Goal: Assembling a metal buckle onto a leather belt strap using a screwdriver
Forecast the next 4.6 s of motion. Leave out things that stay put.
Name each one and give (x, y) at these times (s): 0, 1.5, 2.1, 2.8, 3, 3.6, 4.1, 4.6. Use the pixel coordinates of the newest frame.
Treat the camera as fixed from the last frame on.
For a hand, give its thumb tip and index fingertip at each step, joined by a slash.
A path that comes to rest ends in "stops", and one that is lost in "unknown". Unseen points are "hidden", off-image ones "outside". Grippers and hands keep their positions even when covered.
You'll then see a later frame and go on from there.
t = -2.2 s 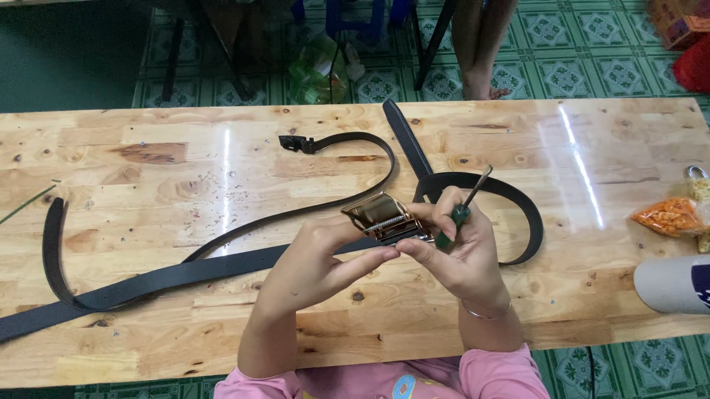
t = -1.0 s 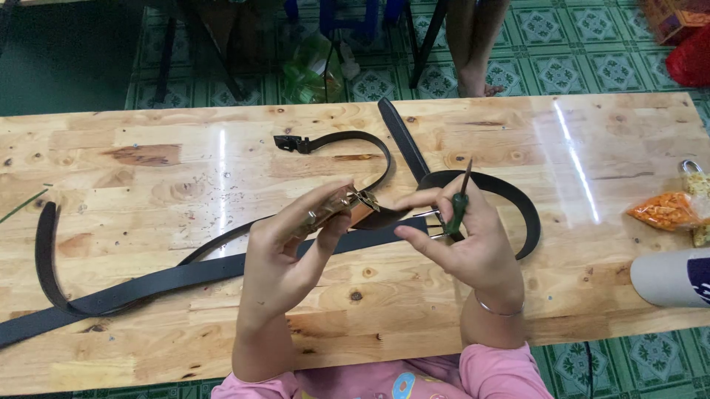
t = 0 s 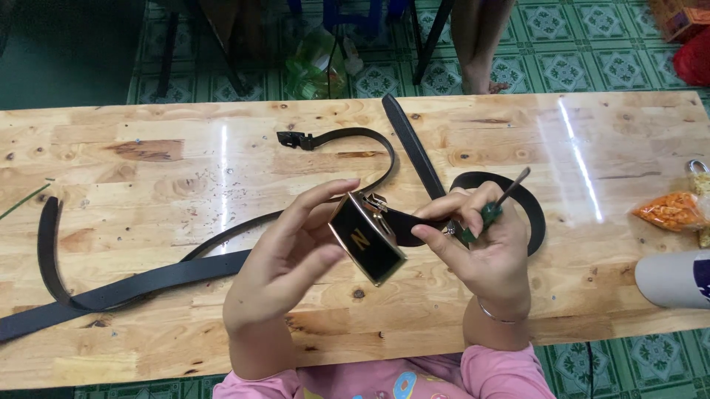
green-handled screwdriver: (493, 207) (429, 217) (476, 237) (516, 240) (502, 221) (417, 194) (453, 144) (441, 149)
black belt with gold automatic buckle: (472, 180) (473, 180) (488, 183) (497, 187) (518, 183) (491, 189) (511, 172) (500, 170)
left hand: (344, 251)/(353, 183) (360, 275)/(359, 220) (327, 219)/(338, 172) (390, 302)/(410, 267) (396, 296)/(400, 225) (329, 282)/(330, 221) (327, 218)/(322, 189) (324, 210)/(322, 184)
right hand: (416, 227)/(472, 228) (393, 246)/(417, 228) (438, 266)/(465, 252) (460, 281)/(499, 263) (452, 214)/(487, 237) (405, 258)/(418, 214) (430, 198)/(455, 164) (428, 191)/(443, 165)

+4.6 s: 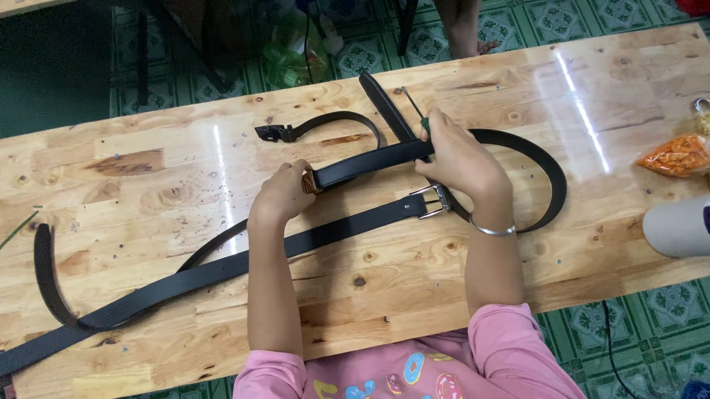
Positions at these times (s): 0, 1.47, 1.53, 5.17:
green-handled screwdriver: (424, 122) (415, 192) (405, 204) (435, 165)
left hand: (314, 201)/(308, 174) (258, 253)/(237, 205) (254, 254)/(231, 208) (429, 363)/(434, 363)
right hand: (416, 168)/(427, 140) (408, 206)/(418, 191) (401, 218)/(419, 207) (428, 165)/(433, 172)

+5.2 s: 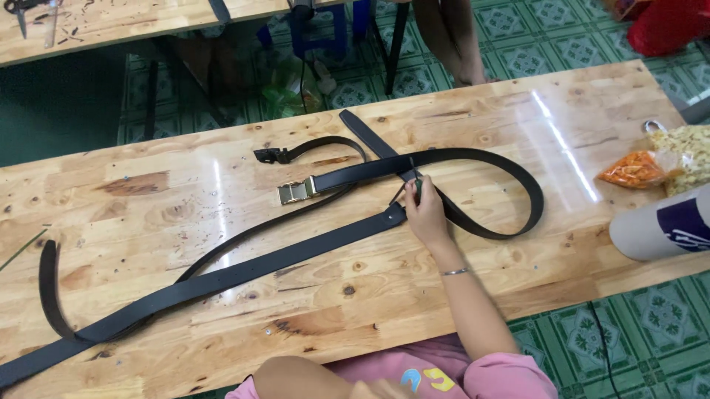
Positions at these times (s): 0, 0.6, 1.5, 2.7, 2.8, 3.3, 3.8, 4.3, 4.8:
green-handled screwdriver: (417, 183) (427, 184) (441, 178) (440, 179) (440, 179) (444, 177) (450, 178) (475, 175) (471, 177)
black belt with silver pin buckle: (211, 283) (232, 274) (229, 261) (236, 262) (236, 262) (238, 261) stops
left hand: (416, 364)/(421, 365) (408, 227)/(394, 180) (404, 212)/(390, 186) (400, 210)/(385, 184) (401, 210)/(386, 184) (404, 211)/(386, 184) (407, 213)/(389, 185) (408, 219)/(397, 196) (415, 223)/(405, 207)
right hand: (411, 183)/(416, 189) (418, 180)/(422, 191) (419, 179)/(429, 185) (414, 189)/(428, 181) (415, 190)/(430, 181) (417, 187)/(432, 182) (417, 185)/(436, 183) (445, 181)/(459, 178) (443, 180)/(457, 182)

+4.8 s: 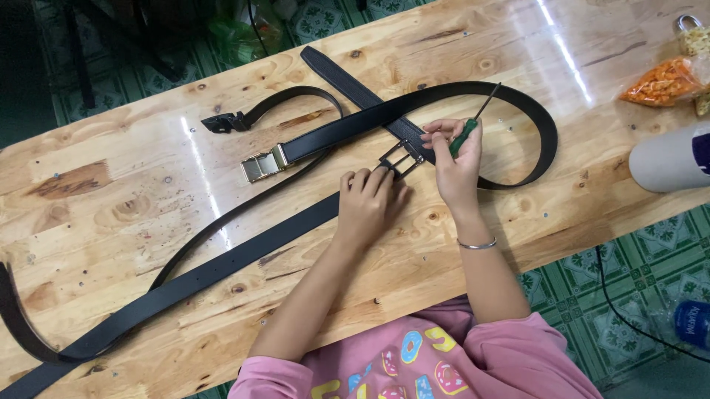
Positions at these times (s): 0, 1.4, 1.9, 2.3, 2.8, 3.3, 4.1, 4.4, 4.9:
green-handled screwdriver: (472, 124) (428, 128) (423, 134) (406, 146) (404, 144) (397, 147) (392, 149) (394, 150) (416, 138)
black belt with silver pin buckle: (207, 273) (209, 271) (204, 279) (197, 280) stops
left hand: (407, 187)/(393, 170) (386, 188)/(391, 169) (390, 187)/(389, 168) stops
right hand: (437, 132)/(454, 133) (413, 150)/(426, 143) (398, 165)/(418, 154) (392, 171)/(404, 164) (394, 169)/(403, 163) (393, 170)/(396, 163) (395, 172)/(397, 164) (396, 173)/(398, 166) (406, 151)/(413, 150)

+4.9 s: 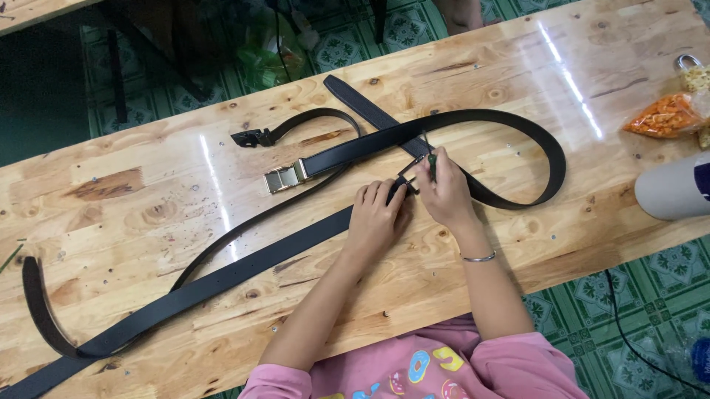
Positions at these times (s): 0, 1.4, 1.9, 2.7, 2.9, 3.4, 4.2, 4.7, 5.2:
green-handled screwdriver: (430, 157) (415, 174) (414, 174) (406, 175) (406, 168) (407, 170) (415, 170) (410, 172) (408, 169)
left hand: (405, 206)/(405, 186) (395, 193)/(379, 180) stops
right hand: (420, 169)/(427, 168) (407, 171)/(403, 172) (408, 172)/(403, 175) (396, 177)/(405, 168) (402, 170)/(405, 160) (407, 170)/(406, 160) (409, 167)/(419, 156) (406, 170)/(416, 158) (402, 170)/(407, 159)

